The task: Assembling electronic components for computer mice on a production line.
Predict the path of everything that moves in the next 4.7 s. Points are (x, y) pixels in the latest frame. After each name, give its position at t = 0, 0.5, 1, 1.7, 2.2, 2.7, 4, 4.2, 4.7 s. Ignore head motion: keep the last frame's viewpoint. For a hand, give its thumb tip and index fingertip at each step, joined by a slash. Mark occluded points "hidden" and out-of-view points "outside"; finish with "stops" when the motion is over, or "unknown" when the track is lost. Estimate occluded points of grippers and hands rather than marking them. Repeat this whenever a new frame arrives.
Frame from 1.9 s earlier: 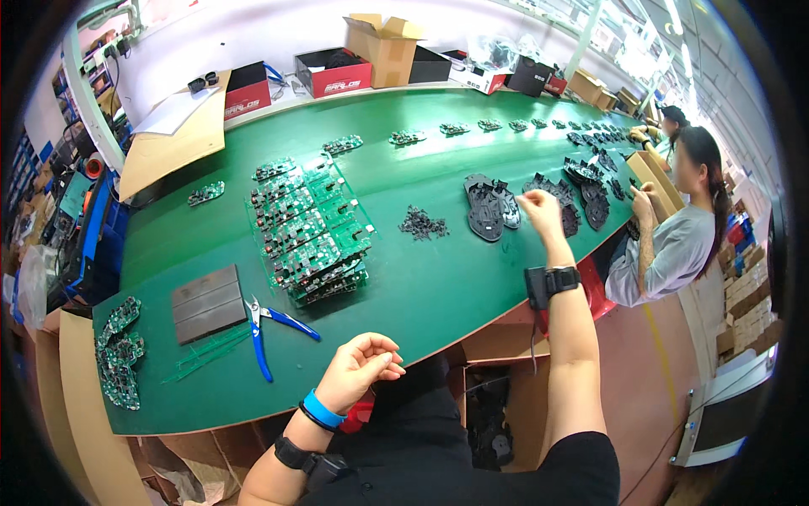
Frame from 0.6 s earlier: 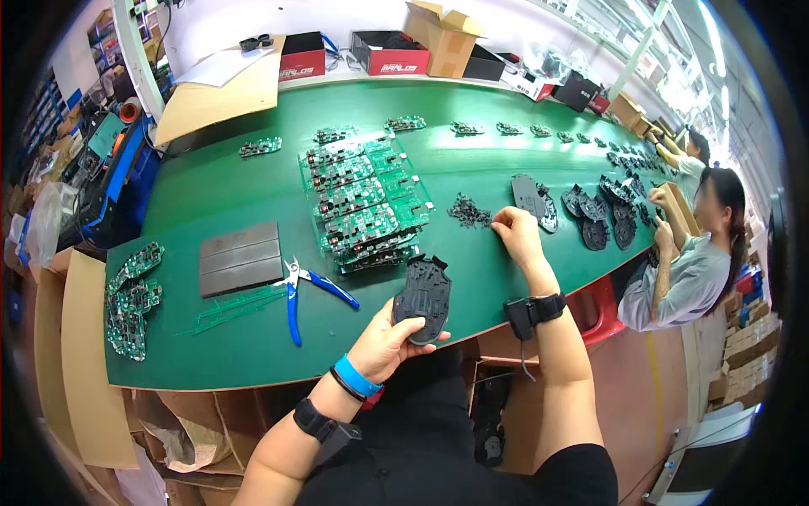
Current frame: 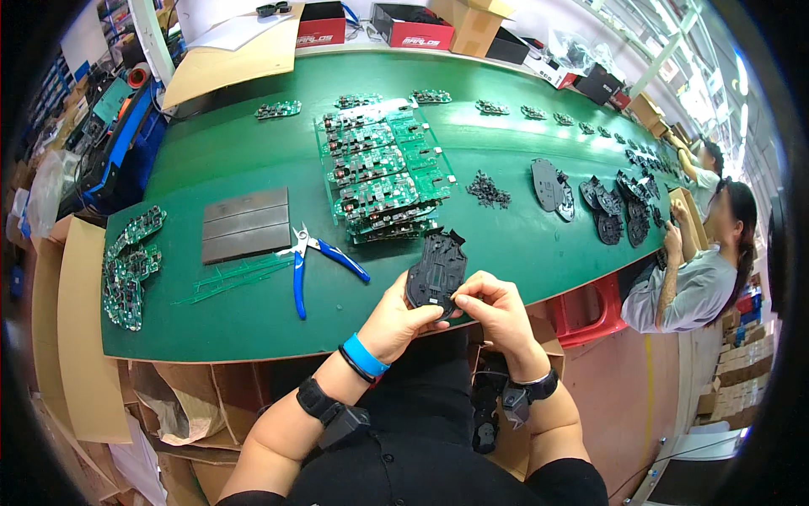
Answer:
black mouse base shell: (437, 272) (435, 274) (437, 274) (438, 275) (439, 276) (439, 280) (609, 208) (599, 198) (599, 198)
black mouse base shell: (546, 185) (546, 185) (546, 185) (546, 185) (546, 185) (546, 185) (546, 185) (546, 185) (510, 219)
left hand: (442, 307)/(441, 271) (441, 306)/(439, 271) (442, 307)/(440, 272) (443, 308)/(442, 275) (446, 310)/(442, 277) (447, 310)/(443, 278) (442, 310)/(447, 302) (445, 310)/(449, 304) (445, 300)/(449, 290)
right hand: (458, 298)/(457, 300) (460, 297)/(457, 296) (467, 298)/(461, 291) (457, 300)/(453, 295) (451, 306)/(457, 291) (450, 306)/(477, 263) (609, 209)/(614, 209) (572, 190)/(595, 181) (520, 227)/(510, 192)

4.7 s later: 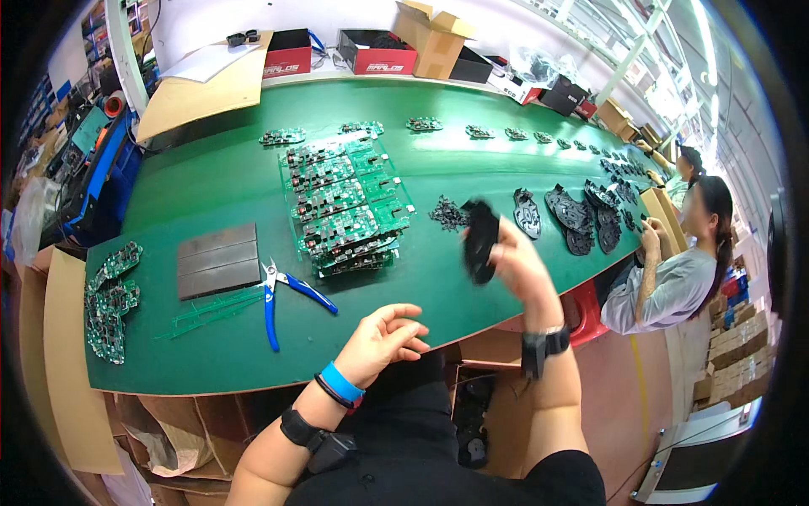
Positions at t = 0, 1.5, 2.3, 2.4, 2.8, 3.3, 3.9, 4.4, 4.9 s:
black mouse base shell: (479, 242) (403, 305) (405, 305) (405, 305) (402, 304) (531, 230) (566, 208) (573, 211) (573, 211)
black mouse base shell: (527, 214) (527, 214) (527, 214) (527, 214) (527, 214) (527, 214) (527, 214) (513, 246) (411, 310)
left hand: (417, 326)/(421, 315) (413, 336)/(405, 288) (415, 339)/(412, 297) (415, 339)/(411, 299) (414, 335)/(409, 303) (413, 331)/(411, 306) (410, 337)/(416, 327) (419, 335)/(423, 323) (411, 320)/(409, 293)
right hand: (488, 250)/(479, 215) (426, 334)/(427, 326) (421, 332)/(437, 288) (420, 332)/(437, 287) (426, 327)/(438, 286) (538, 248)/(554, 230) (573, 204)/(581, 195) (512, 229)/(515, 212) (463, 204)/(466, 200)

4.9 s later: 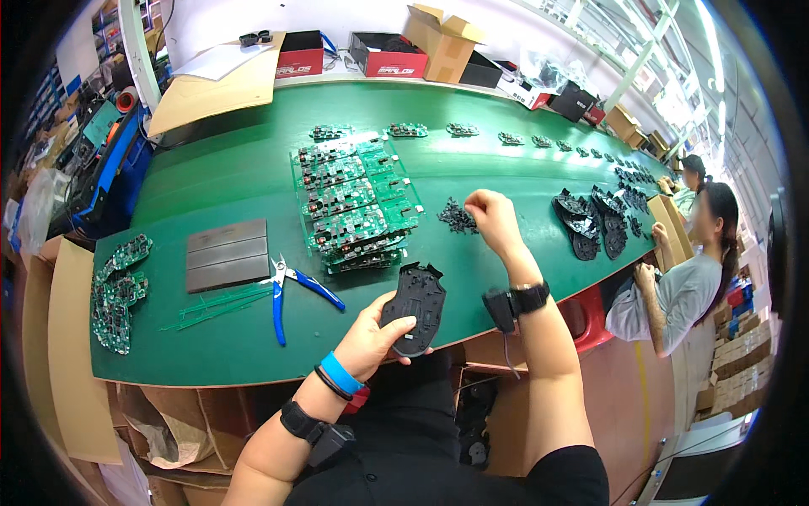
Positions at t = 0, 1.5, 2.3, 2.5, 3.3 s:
black mouse base shell: (413, 309) (405, 298) (405, 299) (409, 299) (575, 213)
left hand: (413, 319)/(412, 293) (417, 331)/(410, 287) (418, 328)/(408, 292) (418, 330)/(404, 289) (414, 329)/(417, 319)
right hand: (467, 206)/(470, 203) (425, 322)/(431, 321) (427, 319)/(441, 280) (428, 316)/(442, 281) (586, 221)/(588, 219)

